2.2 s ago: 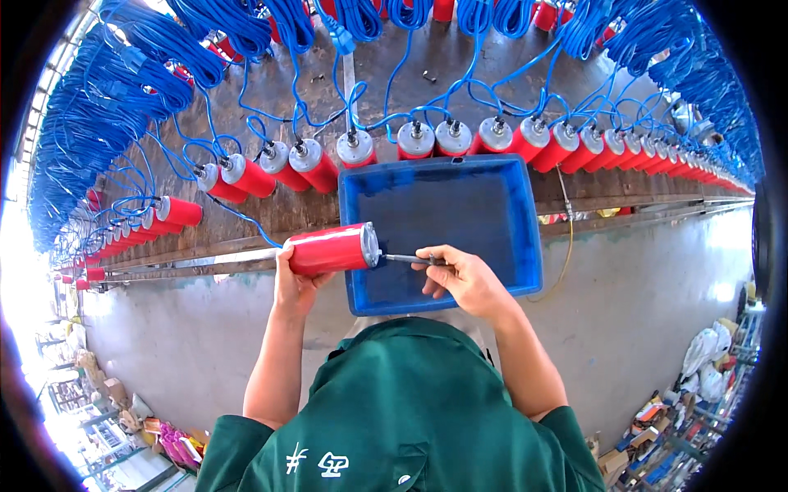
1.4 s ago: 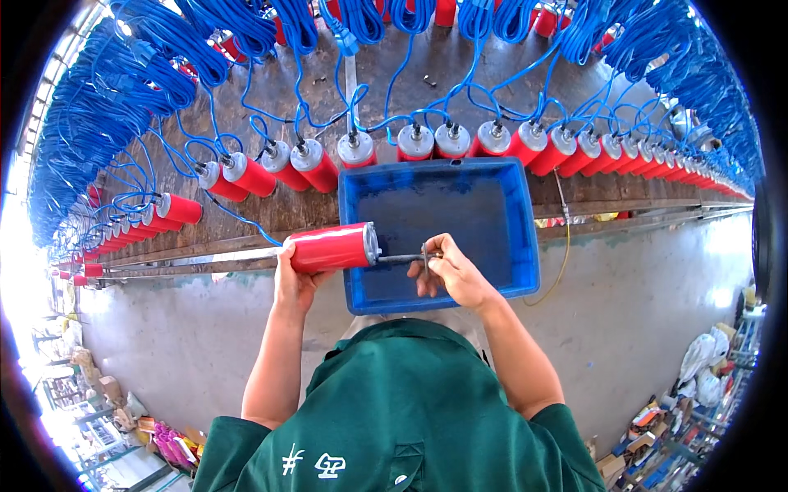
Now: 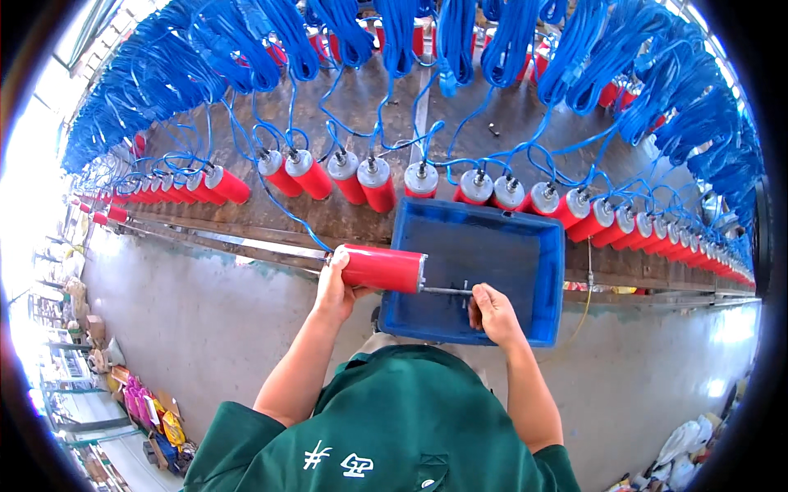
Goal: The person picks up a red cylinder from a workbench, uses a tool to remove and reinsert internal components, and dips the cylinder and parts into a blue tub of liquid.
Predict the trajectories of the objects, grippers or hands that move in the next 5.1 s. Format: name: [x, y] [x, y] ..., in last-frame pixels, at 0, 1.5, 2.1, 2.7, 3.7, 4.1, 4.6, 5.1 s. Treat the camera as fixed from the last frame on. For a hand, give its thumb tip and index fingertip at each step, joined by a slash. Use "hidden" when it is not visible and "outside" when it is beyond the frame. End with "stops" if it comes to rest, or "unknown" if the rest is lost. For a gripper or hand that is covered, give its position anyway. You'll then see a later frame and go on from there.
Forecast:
right hand: [476, 287]/[471, 299] [452, 310]/[459, 285] [454, 300]/[461, 275] [457, 302]/[461, 281] [458, 301]/[461, 280] [458, 277]/[451, 289] [553, 251]/[554, 249] [582, 267]/[589, 264]

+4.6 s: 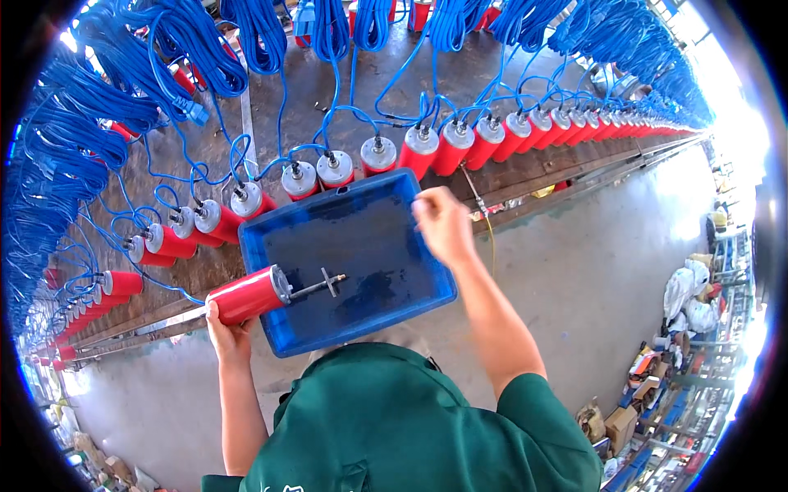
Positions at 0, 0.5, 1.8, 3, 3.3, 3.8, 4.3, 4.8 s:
red cylinder with blue cable: [249, 295] [252, 291] [257, 288] [336, 255] [331, 255] [323, 264] stops
metal T-handle tool: [318, 287] [322, 280] [324, 274] [371, 258] [381, 255] [381, 277] stops
metal air nozzle with yellow hose: [477, 194] [477, 184] [371, 296] [502, 268] [520, 232] [496, 201] [476, 188] [473, 195]
left hand: [207, 300]/[222, 289] [208, 295]/[225, 285] [217, 291]/[234, 282] [311, 245]/[304, 248] [300, 248]/[304, 253] [309, 278]/[308, 270] [338, 296]/[331, 279] [334, 305]/[326, 286]
right hand: [418, 202]/[422, 199] [476, 197]/[484, 191] [360, 250]/[349, 256] [493, 237]/[492, 233] [504, 207]/[505, 203] [494, 213]/[499, 209] [481, 212]/[478, 194] [459, 248]/[463, 232]

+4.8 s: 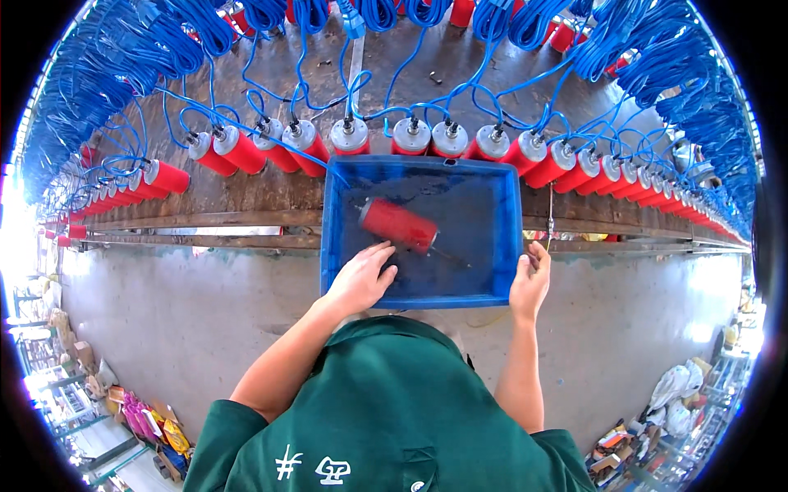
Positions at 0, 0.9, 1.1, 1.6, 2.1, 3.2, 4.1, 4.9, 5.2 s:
red cylinder with blue cable: [399, 225] [399, 225] [399, 225] [399, 225] [399, 225] [404, 228] [355, 219] [327, 229] [328, 230]
metal T-handle tool: [451, 257] [451, 257] [451, 257] [451, 257] [451, 257] [451, 250] [413, 232] [386, 239] [390, 238]
left hand: [395, 269]/[391, 248] [396, 272]/[395, 250] [399, 272]/[399, 249] [400, 268]/[400, 247] [382, 244]/[385, 222] [381, 243]/[417, 208] [336, 246]/[368, 194] [314, 256]/[338, 204] [314, 253]/[340, 202]
right hand: [526, 256]/[534, 243] [523, 256]/[527, 245] [523, 256]/[527, 245] [522, 256]/[527, 245] [521, 255]/[525, 245] [513, 255]/[519, 243] [425, 246]/[436, 223] [405, 230]/[400, 244] [409, 235]/[405, 219]

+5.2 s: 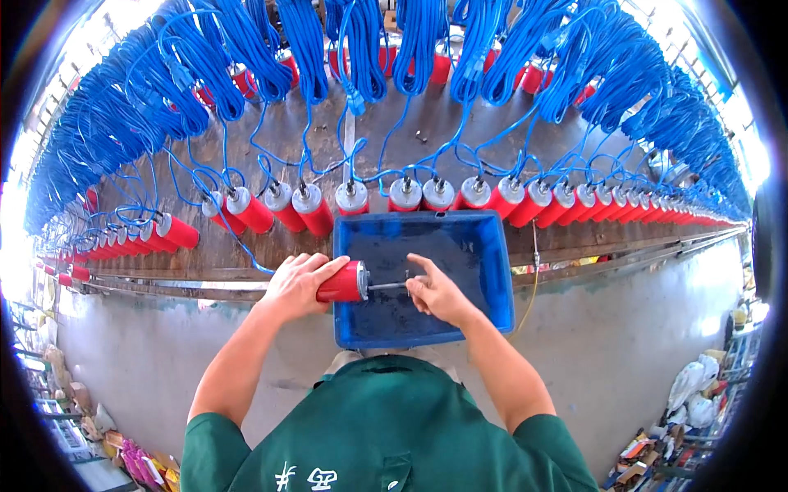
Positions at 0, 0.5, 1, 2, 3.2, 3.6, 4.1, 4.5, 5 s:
red cylinder with blue cable: [337, 282] [338, 283] [339, 284] [341, 286] [342, 285] [343, 286] [335, 284] [332, 286] [209, 262]
metal T-handle tool: [393, 285] [396, 289] [393, 290] [385, 291] [382, 293] [395, 274] [414, 278] [430, 282] [448, 286]
left hand: [326, 303]/[346, 256] [325, 304]/[348, 258] [328, 305]/[351, 259] [330, 304]/[355, 260] [329, 304]/[356, 261] [329, 303]/[356, 261] [310, 294]/[261, 269] [306, 277]/[310, 269] [216, 254]/[194, 245]
right hand: [410, 281]/[404, 268] [409, 294]/[398, 266] [409, 281]/[405, 285] [389, 292]/[393, 286] [390, 304]/[395, 296] [382, 276]/[387, 274] [361, 295]/[369, 272] [362, 304]/[377, 270] [422, 288]/[425, 284]

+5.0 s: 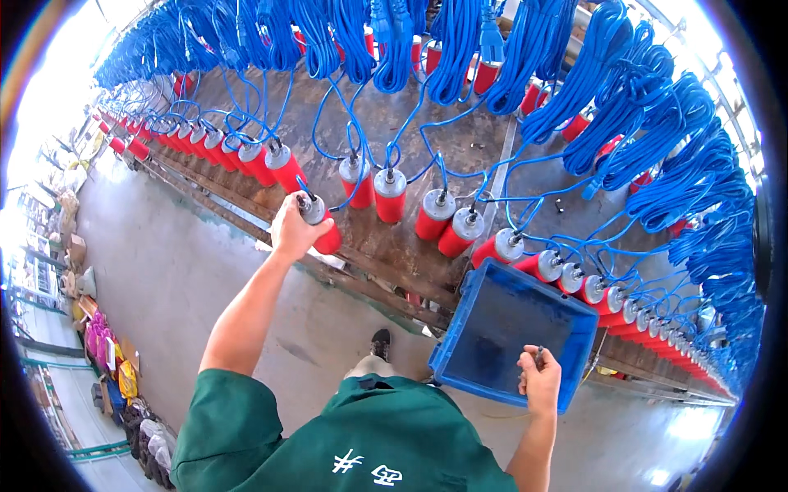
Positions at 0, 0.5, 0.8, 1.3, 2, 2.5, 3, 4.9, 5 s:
red cylinder with blue cable: [320, 225] [317, 188] [318, 184] [310, 181] stops
red cylinder with blue cable: [356, 182] [356, 182] [356, 182] [356, 182] [356, 182] [357, 181] [353, 205] [438, 319] [439, 319]
metal T-handle tool: [539, 358] [516, 356] [502, 345] [513, 352] [506, 352] [510, 352] [511, 351] [506, 338] [507, 339]
left hand: [330, 220]/[307, 196] [328, 185]/[309, 164] [329, 180]/[310, 158] [364, 200]/[364, 189] [349, 169]/[348, 167] [368, 186]/[342, 156] [364, 208]/[338, 187] [417, 291]/[420, 291] [419, 292]/[421, 291]
right hand: [525, 353]/[526, 350] [502, 352]/[502, 350] [489, 342]/[488, 340] [499, 349]/[497, 348] [494, 347]/[491, 347] [499, 352]/[498, 349] [505, 358]/[505, 353] [522, 340]/[519, 344] [525, 342]/[518, 344]

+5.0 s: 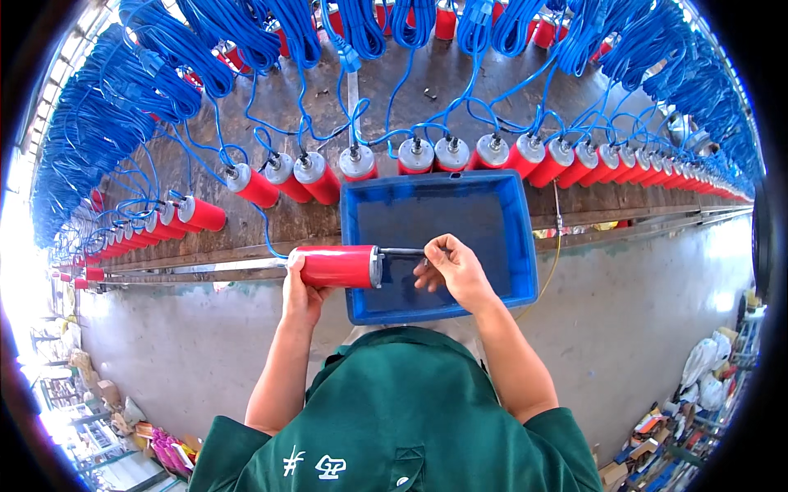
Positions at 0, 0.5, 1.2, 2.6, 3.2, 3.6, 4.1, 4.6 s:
right hand: [430, 246]/[428, 251] [437, 240]/[436, 263] [416, 257]/[421, 244] [420, 243]/[424, 249] [418, 248]/[427, 235] [422, 232]/[418, 247] [421, 230]/[423, 258] [412, 240]/[417, 248]

